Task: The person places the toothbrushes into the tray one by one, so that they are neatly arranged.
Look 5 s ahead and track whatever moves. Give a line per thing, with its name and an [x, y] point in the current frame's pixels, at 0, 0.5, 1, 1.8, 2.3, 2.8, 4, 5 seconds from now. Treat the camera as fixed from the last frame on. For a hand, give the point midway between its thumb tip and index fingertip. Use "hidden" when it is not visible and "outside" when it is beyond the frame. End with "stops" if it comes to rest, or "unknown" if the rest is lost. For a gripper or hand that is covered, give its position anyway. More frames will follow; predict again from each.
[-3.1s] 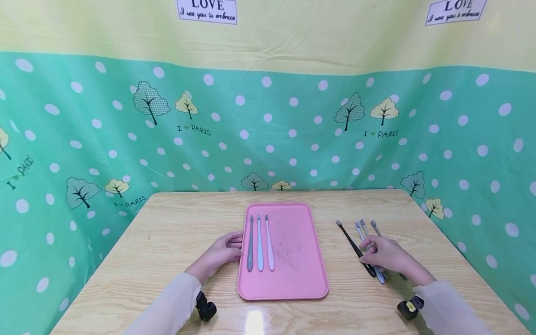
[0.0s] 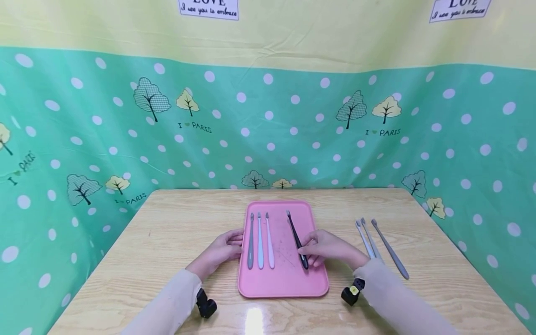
black toothbrush: [297, 239] [286, 240] [278, 239] stops
right hand: [297, 252] [285, 253] [277, 253] [275, 252] [276, 250] [276, 250] [287, 245] [320, 245]

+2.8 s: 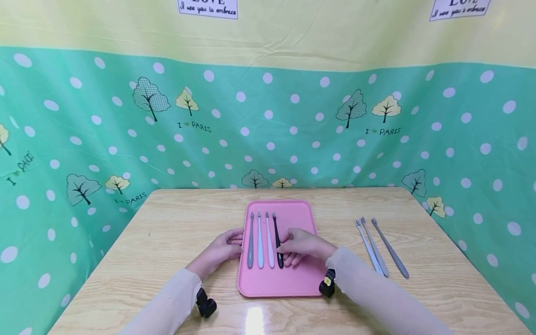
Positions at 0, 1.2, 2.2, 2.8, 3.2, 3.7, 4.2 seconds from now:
right hand: [276, 250] [287, 244] [320, 244] [345, 247] [362, 250] [374, 256] [373, 259]

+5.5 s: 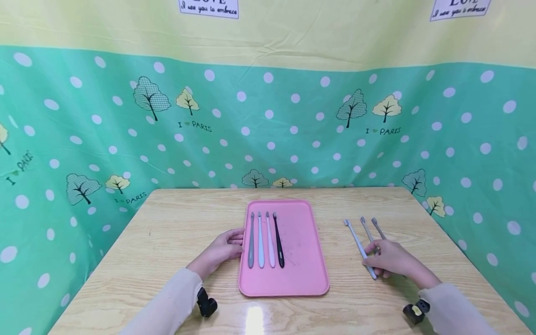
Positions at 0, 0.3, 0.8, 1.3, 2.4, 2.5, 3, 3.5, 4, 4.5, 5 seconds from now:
light blue toothbrush: [360, 248] [360, 249] [358, 248] [344, 241] [307, 235] [304, 235] [292, 236] [289, 238] stops
right hand: [363, 261] [363, 262] [360, 260] [345, 253] [307, 246] [304, 246] [292, 246] [288, 249] stops

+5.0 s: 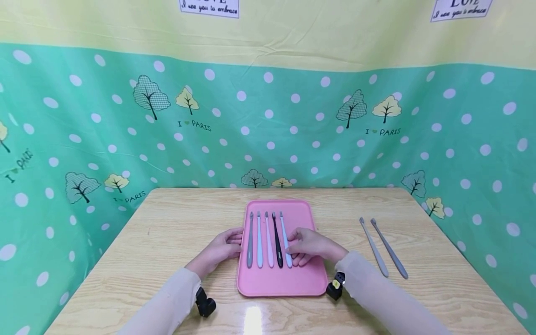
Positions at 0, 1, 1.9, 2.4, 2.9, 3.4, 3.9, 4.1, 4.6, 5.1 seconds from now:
right hand: [284, 248] [291, 247] [312, 245] [333, 243] [354, 247] [374, 249] [379, 256] [379, 256] [376, 258] [373, 261]

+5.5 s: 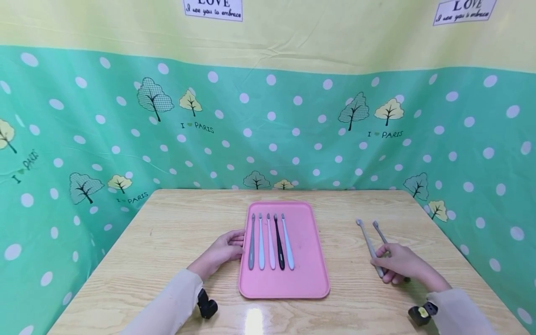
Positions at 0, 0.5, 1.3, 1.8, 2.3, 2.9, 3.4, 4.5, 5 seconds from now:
light gray toothbrush: [370, 248] [361, 244] [329, 237] [312, 237] [302, 237] [297, 242] stops
right hand: [374, 262] [364, 259] [330, 250] [312, 251] [301, 251] [296, 257] [295, 256] [294, 250] [295, 250]

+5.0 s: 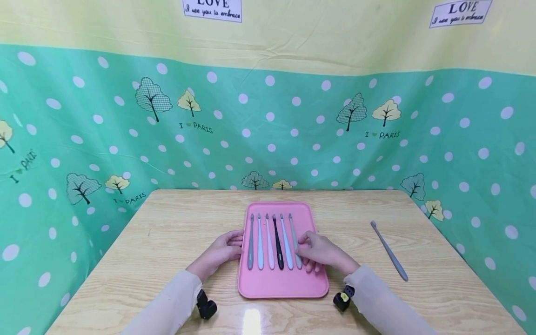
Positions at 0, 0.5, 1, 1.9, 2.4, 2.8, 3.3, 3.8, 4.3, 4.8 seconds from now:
dark gray toothbrush: [389, 250] [389, 250] [389, 250] [389, 250] [389, 250] [389, 250] [387, 250] [386, 250] [384, 248] [371, 244]
right hand: [294, 249] [307, 243] [334, 241] [385, 248] [397, 260] [396, 261] [394, 261] [391, 263] [389, 262] [374, 258]

